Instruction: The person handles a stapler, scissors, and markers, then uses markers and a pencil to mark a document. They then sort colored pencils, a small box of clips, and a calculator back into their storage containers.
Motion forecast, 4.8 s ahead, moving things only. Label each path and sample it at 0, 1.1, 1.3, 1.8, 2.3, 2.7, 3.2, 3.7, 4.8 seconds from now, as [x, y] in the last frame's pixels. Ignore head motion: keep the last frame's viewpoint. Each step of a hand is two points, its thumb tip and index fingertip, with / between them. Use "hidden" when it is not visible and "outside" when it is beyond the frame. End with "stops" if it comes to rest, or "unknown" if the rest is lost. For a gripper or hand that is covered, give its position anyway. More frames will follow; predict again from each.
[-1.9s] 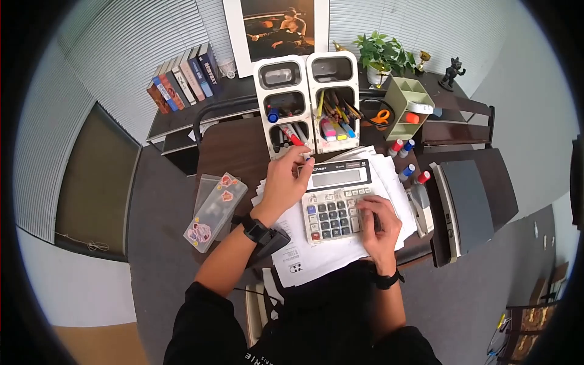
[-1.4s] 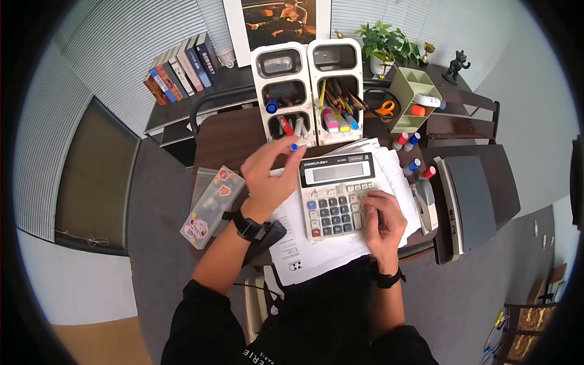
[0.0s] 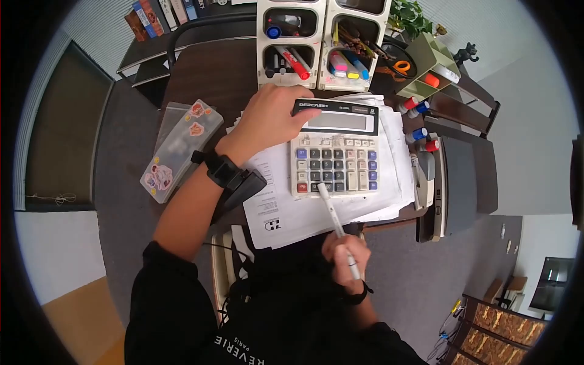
white marker pen with blue end: [339, 230] [345, 224] [367, 232] [358, 216] [361, 223] [420, 177] [399, 127] [389, 126] [408, 125]
left hand: [315, 113]/[311, 97] [313, 110]/[311, 93] [314, 111]/[312, 94] [313, 112]/[313, 94] [313, 110]/[312, 93] [312, 110]/[311, 93] [314, 111]/[312, 93] [315, 111]/[311, 93] [305, 97]/[297, 95]
right hand: [333, 247]/[332, 256] [345, 245]/[345, 255] [369, 249]/[359, 257] [383, 226]/[362, 239] [368, 238]/[356, 230] [396, 176]/[400, 173] [388, 133]/[433, 97] [394, 117]/[423, 92] [413, 107]/[432, 88]

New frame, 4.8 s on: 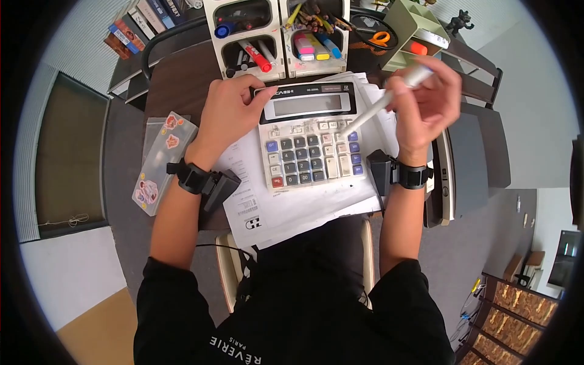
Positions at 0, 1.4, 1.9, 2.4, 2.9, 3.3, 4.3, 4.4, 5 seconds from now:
white marker pen with blue end: [383, 102] [380, 90] [380, 84] [371, 87] [359, 88] [353, 88] [345, 102] [346, 103] [349, 98]
left hand: [270, 90]/[263, 89] [271, 90]/[263, 90] [270, 90]/[262, 90] [279, 98]/[279, 89] [301, 136]/[311, 123] [300, 130]/[308, 122] stops
right hand: [386, 80]/[406, 54] [395, 64]/[409, 42] [395, 57]/[403, 40] [392, 57]/[398, 46] [373, 60]/[381, 44] [369, 62]/[375, 45] [357, 73]/[354, 51] [357, 74]/[355, 54] [366, 70]/[365, 56]

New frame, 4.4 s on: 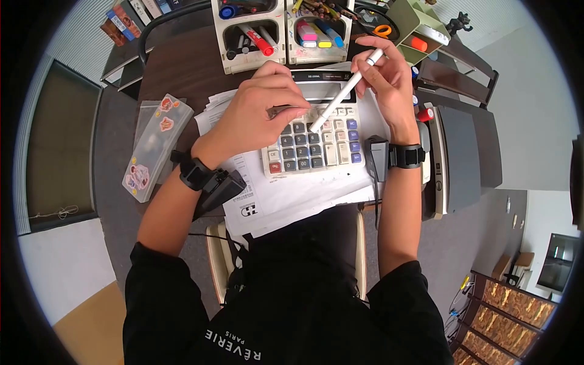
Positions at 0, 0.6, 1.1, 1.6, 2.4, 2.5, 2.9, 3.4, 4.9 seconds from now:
white marker pen with blue end: [347, 90] [350, 86] [352, 79] [353, 70] [356, 141] [356, 149] [370, 149] [328, 118] [333, 115]
left hand: [301, 114]/[306, 108] [302, 115]/[305, 108] [306, 120]/[307, 105] [302, 107]/[304, 94] [296, 99]/[300, 95] [298, 102]/[301, 100] [277, 72]/[280, 70] stops
right hand: [359, 62]/[358, 42] [369, 58]/[369, 45] [379, 52]/[375, 36] [385, 50]/[382, 32] [365, 158]/[372, 144] [357, 162]/[365, 148] [371, 150]/[408, 121] [326, 115]/[352, 81] [320, 117]/[340, 80]

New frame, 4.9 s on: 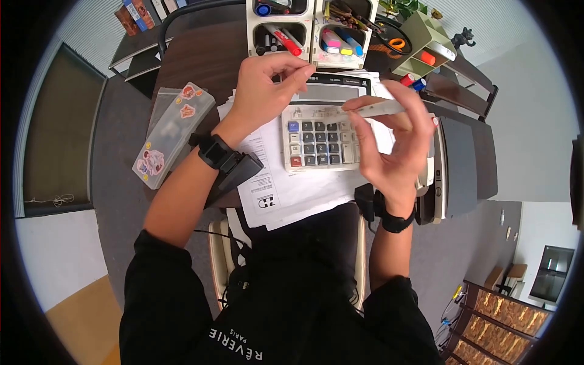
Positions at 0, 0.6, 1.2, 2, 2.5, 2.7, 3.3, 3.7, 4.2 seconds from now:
white marker pen with blue end: [367, 112] [360, 116] [373, 120] [380, 124] [373, 132] [377, 137] [380, 146] [382, 158] [374, 155]
right hand: [352, 114]/[379, 83] [345, 121]/[376, 90] [359, 122]/[380, 95] [373, 123]/[396, 102] [361, 133]/[374, 115] [367, 138]/[381, 121] [369, 147]/[384, 132] [372, 156]/[388, 139] [369, 154]/[384, 139]

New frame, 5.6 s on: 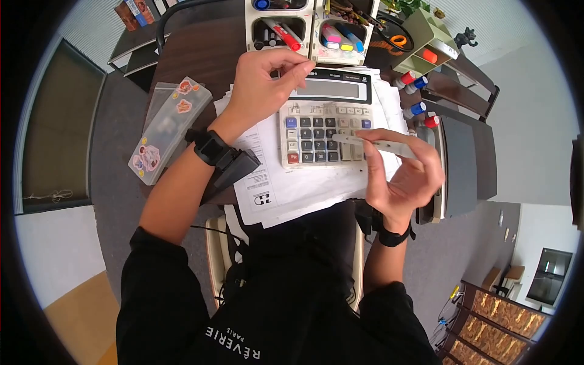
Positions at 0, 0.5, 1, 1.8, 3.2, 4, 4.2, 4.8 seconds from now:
white marker pen with blue end: [375, 144] [373, 122] [371, 129] [370, 119] [363, 163] [367, 161] [349, 153] [337, 127]
right hand: [368, 144]/[389, 139] [361, 122]/[371, 115] [359, 130]/[371, 128] [364, 121]/[404, 96] [354, 160]/[358, 157] [356, 162]/[385, 152] [341, 155]/[358, 144] [334, 130]/[353, 76]

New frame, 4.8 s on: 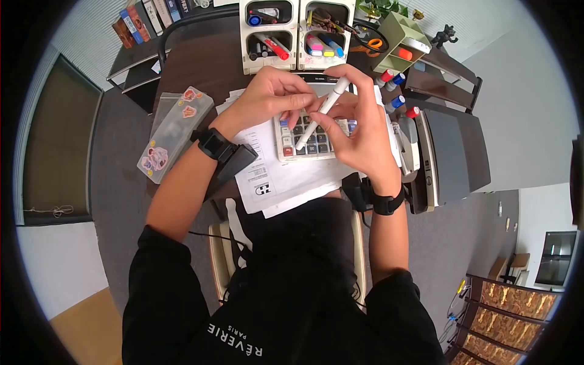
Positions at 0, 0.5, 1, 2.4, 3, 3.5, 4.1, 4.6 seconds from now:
white marker pen with blue end: [322, 114] [324, 106] [325, 88] [350, 83] [336, 87] [332, 88] [350, 84] [361, 84]
left hand: [308, 99]/[313, 104] [313, 111]/[314, 114] [305, 83]/[308, 86] [302, 113]/[306, 107] [301, 84]/[305, 80] [297, 73]/[298, 68] stops
right hand: [320, 119]/[331, 72] [323, 101]/[340, 59] [321, 78]/[327, 42] [361, 64]/[368, 54] [341, 68]/[349, 62] [338, 70]/[345, 63] [357, 63]/[365, 59] [369, 59]/[372, 49]

